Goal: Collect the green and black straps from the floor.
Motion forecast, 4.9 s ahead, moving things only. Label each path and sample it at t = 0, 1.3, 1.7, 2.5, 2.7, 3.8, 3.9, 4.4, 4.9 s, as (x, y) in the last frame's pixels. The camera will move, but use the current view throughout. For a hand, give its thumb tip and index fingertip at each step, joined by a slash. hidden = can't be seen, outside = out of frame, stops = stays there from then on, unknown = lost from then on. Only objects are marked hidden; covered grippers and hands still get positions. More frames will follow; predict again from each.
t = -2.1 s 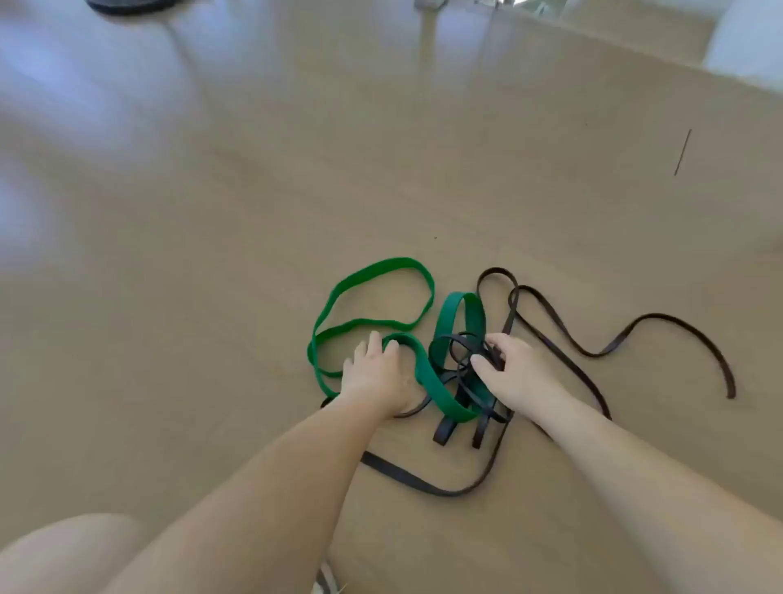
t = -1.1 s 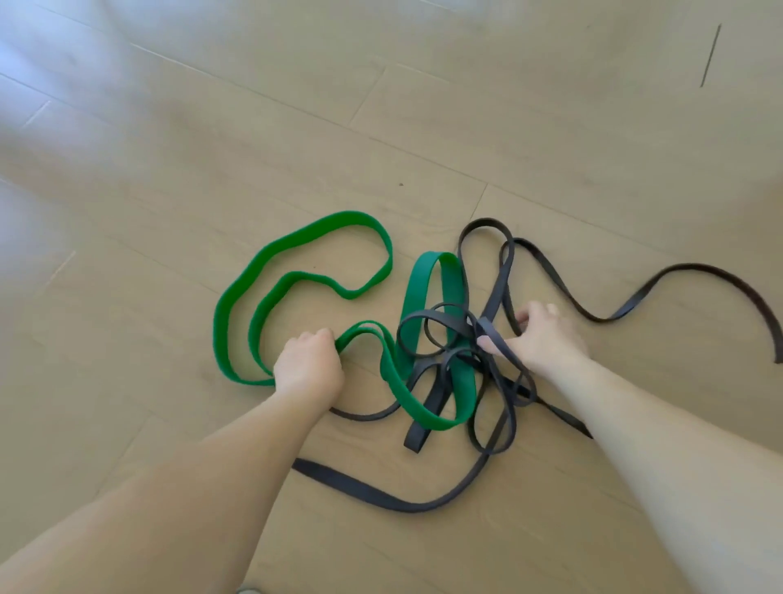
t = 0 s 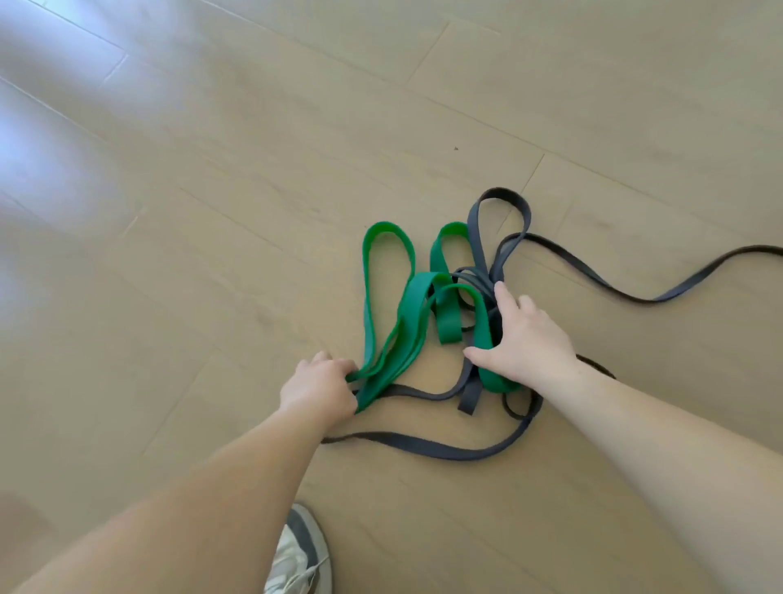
green strap: (410, 312) (449, 345) (469, 356) (512, 344) (516, 349) hidden hidden hidden hidden
black strap: (487, 337) (486, 379) (512, 383) (528, 387) (530, 390) hidden hidden hidden hidden
left hand: (350, 384)/(358, 362) (446, 325)/(436, 279) (422, 356)/(425, 350) (494, 347)/(487, 295) (502, 358)/(504, 313) unknown
right hand: (462, 350)/(498, 279) (450, 414)/(455, 357) (486, 414)/(523, 352) (498, 403)/(531, 315) (501, 407)/(524, 317) unknown

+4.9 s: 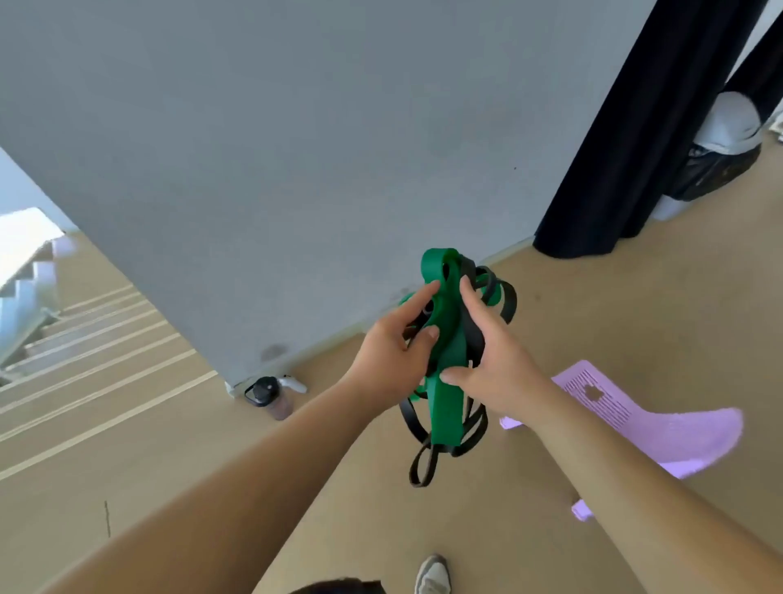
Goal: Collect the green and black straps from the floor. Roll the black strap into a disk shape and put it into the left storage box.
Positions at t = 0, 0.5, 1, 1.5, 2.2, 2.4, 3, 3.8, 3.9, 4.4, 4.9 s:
green strap: (444, 337) (465, 219) (465, 226) (452, 269) (450, 351) (453, 352) (435, 357) (447, 324) stops
black strap: (471, 355) (478, 237) (475, 230) (466, 272) (457, 340) (457, 341) (454, 342) (457, 307) (461, 292) (443, 282) (442, 277)
left hand: (428, 326)/(436, 280) (454, 232)/(454, 210) (457, 231)/(454, 216) (446, 274)/(441, 263) (439, 347)/(436, 347) (442, 339)/(438, 337) (444, 337)/(440, 332) (455, 295)/(449, 292) (453, 289)/(449, 283) (443, 279)/(440, 287) (439, 266)/(435, 275)
right hand: (444, 371)/(465, 273) (463, 255)/(470, 204) (468, 248)/(463, 221) (463, 283)/(452, 269) (449, 326)/(445, 325) (448, 324)/(446, 324) (451, 323)/(445, 324) (450, 290)/(446, 288) (452, 282)/(447, 281) (447, 276)/(434, 266) (443, 282)/(443, 283)

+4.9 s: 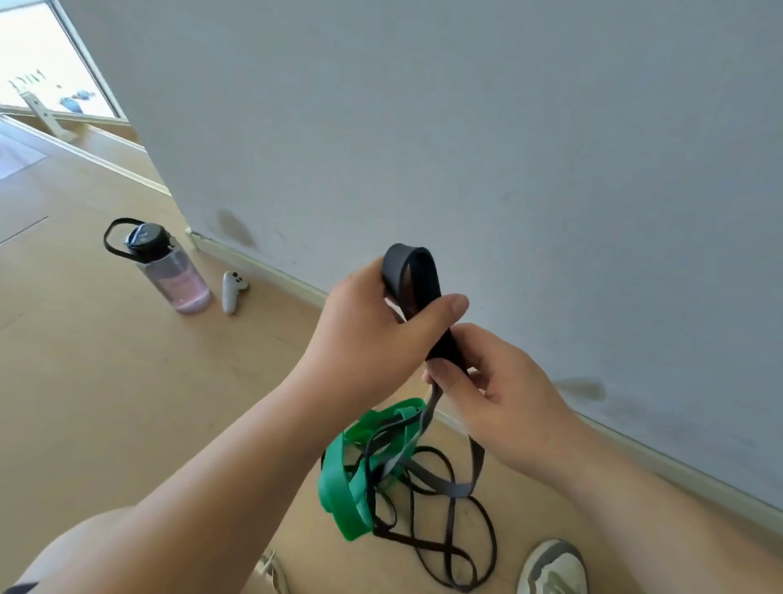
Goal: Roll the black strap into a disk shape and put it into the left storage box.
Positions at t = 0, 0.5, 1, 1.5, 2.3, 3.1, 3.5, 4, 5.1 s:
black strap: (438, 337) (435, 371) (456, 402) (471, 393) (491, 377) (514, 321) (519, 324) (516, 342) (503, 347)
left hand: (461, 295)/(422, 308) (473, 322)/(454, 315) (461, 323)/(465, 308) (446, 322)/(467, 306) (455, 310)/(456, 303) (507, 347)/(513, 304) (488, 370)/(496, 305) (497, 323)/(504, 330) (526, 362)/(494, 326)
right hand: (431, 358)/(417, 358) (456, 362)/(442, 379) (458, 350)/(477, 380) (475, 352)/(471, 308) (488, 310)/(486, 305) (545, 247)/(585, 243) (585, 278)/(599, 244) (537, 293)/(535, 258) (518, 357)/(526, 339)

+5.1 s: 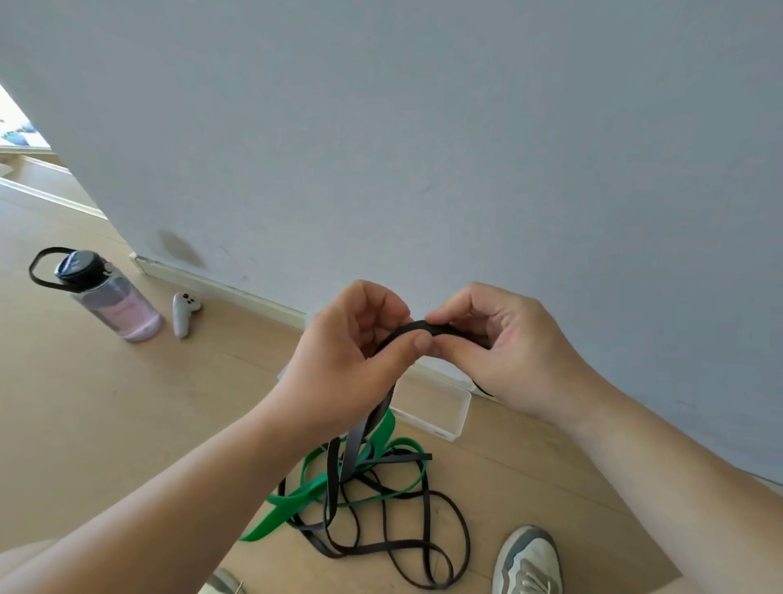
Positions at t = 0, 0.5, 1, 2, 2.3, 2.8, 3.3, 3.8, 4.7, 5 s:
black strap: (410, 333) (422, 326) (402, 333) (384, 300) (393, 320) (427, 313) (431, 324) (418, 362) (426, 342) (436, 354)
left hand: (430, 346)/(402, 313) (398, 355)/(400, 314) (419, 338)/(408, 317) (382, 318)/(376, 288) (400, 325)/(386, 289) (400, 369)/(394, 358) (420, 339)/(401, 294) (421, 432)/(411, 389) (392, 390)/(419, 353) (390, 354)/(395, 336)
right hand: (426, 342)/(431, 323) (508, 299)/(503, 298) (423, 353)/(449, 230) (442, 343)/(465, 305) (419, 331)/(407, 305) (505, 284)/(504, 275) (462, 400)/(476, 370) (463, 342)/(453, 331) (473, 323)/(472, 319) (476, 387)/(483, 365)

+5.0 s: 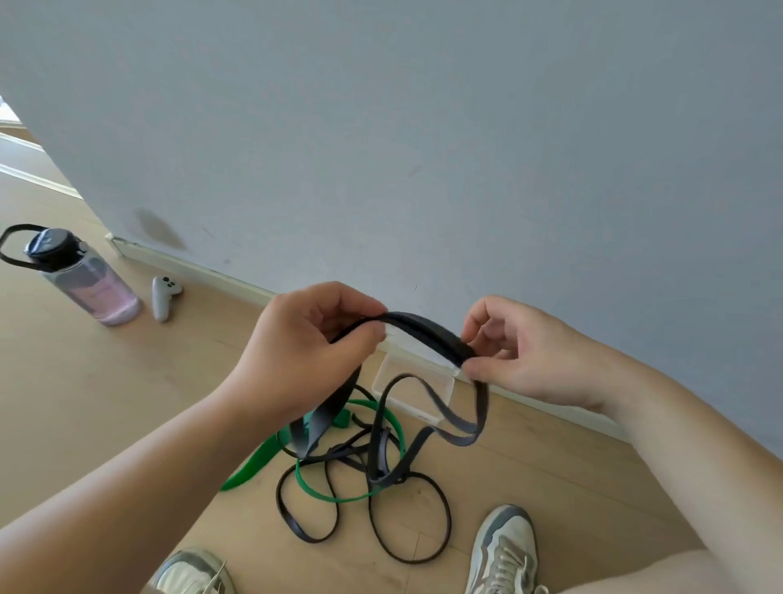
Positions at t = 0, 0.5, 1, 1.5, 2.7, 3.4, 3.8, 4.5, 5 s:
black strap: (422, 333) (390, 334) (411, 314) (414, 353) (425, 326) (461, 324) (443, 337) (442, 316) (396, 360)
left hand: (377, 332)/(382, 314) (415, 369)/(408, 295) (368, 336)/(370, 330) (378, 334)/(378, 326) (335, 370)/(370, 342) (373, 329)/(392, 340) (410, 365)/(388, 282) (389, 331)/(405, 308) (414, 339)/(427, 323)
right hand: (461, 366)/(468, 344) (421, 322)/(416, 312) (455, 326)/(462, 306) (427, 344)/(423, 354) (471, 309)/(459, 303) (507, 317)/(487, 315) (482, 316)/(464, 312) (492, 311)/(477, 303) (402, 358)/(410, 324)

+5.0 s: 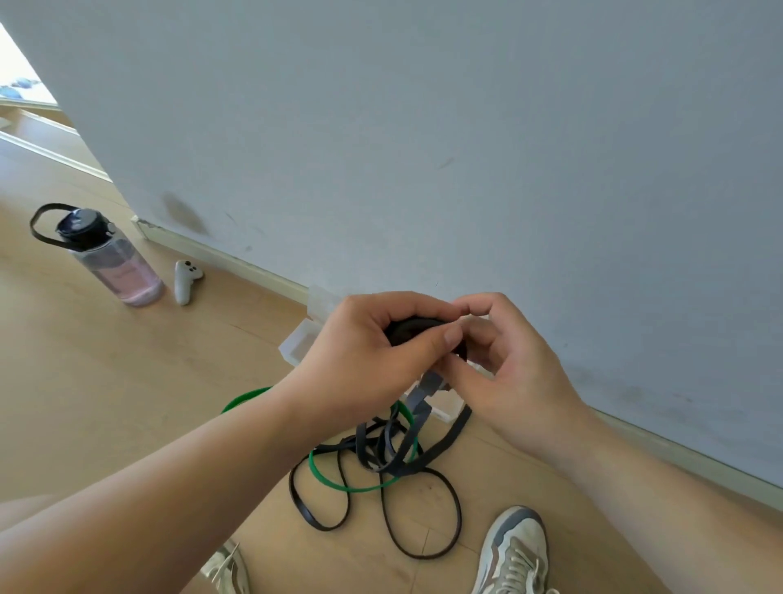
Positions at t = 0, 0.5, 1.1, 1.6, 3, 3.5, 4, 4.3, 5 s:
black strap: (428, 355) (455, 361) (460, 348) (456, 327) (459, 340) (457, 339) (449, 333) (451, 332) (455, 340)
left hand: (448, 334)/(462, 319) (438, 357)/(451, 330) (419, 329)/(438, 299) (417, 302)/(438, 277) (433, 314)/(410, 321) (430, 320)/(420, 317) (405, 295)/(417, 274) (415, 303)/(407, 293) (423, 306)/(434, 274)
right hand: (434, 353)/(444, 319) (450, 355)/(431, 358) (457, 331)/(449, 320) (454, 303)/(451, 289) (454, 306)/(449, 300) (450, 305)/(449, 307) (447, 308)/(441, 291) (449, 310)/(441, 293) (452, 299)/(453, 283)

